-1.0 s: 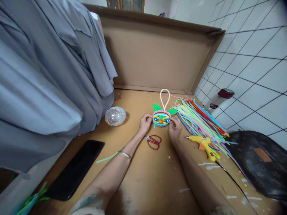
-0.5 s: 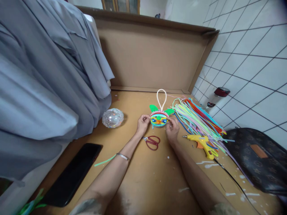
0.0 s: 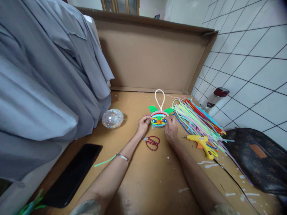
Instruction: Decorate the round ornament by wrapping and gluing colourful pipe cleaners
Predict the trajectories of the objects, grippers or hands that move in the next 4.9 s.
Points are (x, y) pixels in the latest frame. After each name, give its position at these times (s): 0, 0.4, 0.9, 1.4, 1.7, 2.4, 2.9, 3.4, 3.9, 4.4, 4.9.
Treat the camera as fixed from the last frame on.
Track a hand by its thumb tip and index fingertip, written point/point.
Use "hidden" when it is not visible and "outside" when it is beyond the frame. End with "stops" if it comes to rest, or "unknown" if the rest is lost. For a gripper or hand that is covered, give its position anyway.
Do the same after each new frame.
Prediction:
right hand: (167, 124)/(162, 118) (168, 123)/(162, 118) (168, 124)/(162, 118) (168, 125)/(161, 117) (168, 125)/(161, 117) (168, 125)/(162, 116) (168, 126)/(162, 117) (168, 123)/(170, 114) (167, 123)/(167, 117) (169, 124)/(165, 118) (167, 124)/(166, 115)

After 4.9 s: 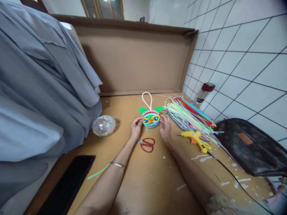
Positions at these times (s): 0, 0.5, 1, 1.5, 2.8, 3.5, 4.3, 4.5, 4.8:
left hand: (143, 119)/(143, 119) (144, 119)/(143, 119) (144, 119)/(143, 120) (147, 120)/(142, 119) (152, 125)/(150, 117) (152, 124)/(151, 118) stops
right hand: (160, 124)/(159, 115) (161, 124)/(156, 116) (160, 123)/(162, 113) (160, 119)/(162, 113) (151, 125)/(160, 109) (150, 127)/(155, 111) stops

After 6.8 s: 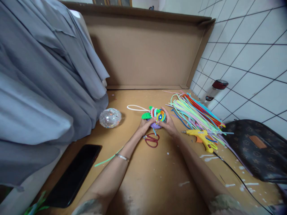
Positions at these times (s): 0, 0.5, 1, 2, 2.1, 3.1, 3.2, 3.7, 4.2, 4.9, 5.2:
left hand: (156, 118)/(156, 114) (157, 119)/(156, 113) (152, 122)/(153, 110) (150, 123)/(151, 112) (148, 123)/(149, 115) (147, 122)/(148, 115) (148, 122)/(146, 117) (148, 120)/(146, 120) stops
right hand: (156, 122)/(161, 106) (156, 121)/(164, 106) (152, 123)/(163, 109) (151, 127)/(164, 111) unknown

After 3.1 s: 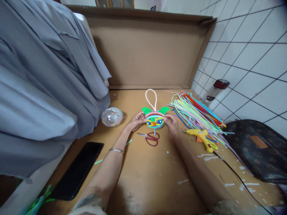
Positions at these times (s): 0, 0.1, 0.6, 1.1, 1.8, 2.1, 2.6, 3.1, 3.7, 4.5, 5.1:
left hand: (148, 121)/(148, 114) (148, 121)/(147, 116) (149, 119)/(146, 119) (148, 119)/(147, 120) (148, 118)/(147, 119) (150, 118)/(147, 120) (150, 119)/(148, 120) (151, 119)/(149, 120) (154, 121)/(152, 121) (154, 120)/(152, 121) (155, 121)/(152, 117)
right hand: (163, 118)/(165, 117) (164, 117)/(165, 117) (165, 117)/(167, 118) (164, 118)/(167, 118) (164, 118)/(167, 118) (164, 118)/(168, 118) (164, 118)/(167, 115) (165, 118)/(170, 113) (165, 119)/(159, 119) (160, 121)/(156, 119) (159, 119)/(159, 118)

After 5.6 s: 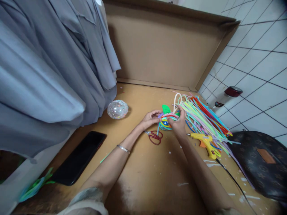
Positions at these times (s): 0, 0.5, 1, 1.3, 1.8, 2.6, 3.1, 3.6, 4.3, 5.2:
round lion-face ornament with green ears and loop: (167, 121) (167, 122) (166, 122) (166, 122) (162, 118) (153, 105) (149, 103) (151, 104) (161, 103) (166, 104)
red-handled scissors: (153, 136) (153, 136) (153, 136) (153, 136) (153, 136) (153, 136) (152, 136) (166, 122) (161, 121) (164, 123)
short white pipe cleaner: (167, 118) (167, 119) (167, 120) (167, 120) (161, 110) (148, 99) (142, 100) (144, 100) (155, 102) (158, 103)
left hand: (163, 120)/(162, 113) (163, 120)/(162, 113) (164, 127)/(166, 117) (164, 126)/(166, 116) (153, 115)/(161, 116) (146, 104)/(151, 102) (143, 102)/(146, 99) (146, 103)/(148, 100) (155, 102)/(159, 101) (162, 107)/(164, 111)

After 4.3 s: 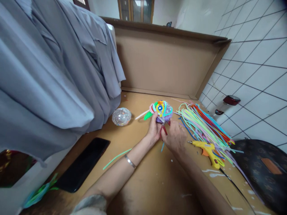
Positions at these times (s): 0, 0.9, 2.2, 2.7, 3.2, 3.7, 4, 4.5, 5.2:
round lion-face ornament with green ears and loop: (163, 111) (167, 112) (165, 129) (165, 130) (165, 128) (165, 129) (165, 128) (166, 126) (166, 125)
red-handled scissors: (163, 128) (165, 130) (167, 167) (170, 168) stops
short white pipe cleaner: (157, 110) (160, 111) (165, 127) (165, 129) (165, 125) (165, 126) (166, 125) (167, 122) (166, 121)
left hand: (157, 110)/(160, 109) (163, 115)/(165, 118) (162, 134)/(163, 120) (159, 131)/(163, 121) (159, 128)/(161, 119) (158, 129)/(161, 120) (160, 128)/(161, 120) (160, 125)/(158, 122) (158, 122)/(156, 123)
right hand: (163, 127)/(167, 121) (167, 128)/(169, 126) (172, 167)/(167, 166) (169, 130)/(173, 130) unknown

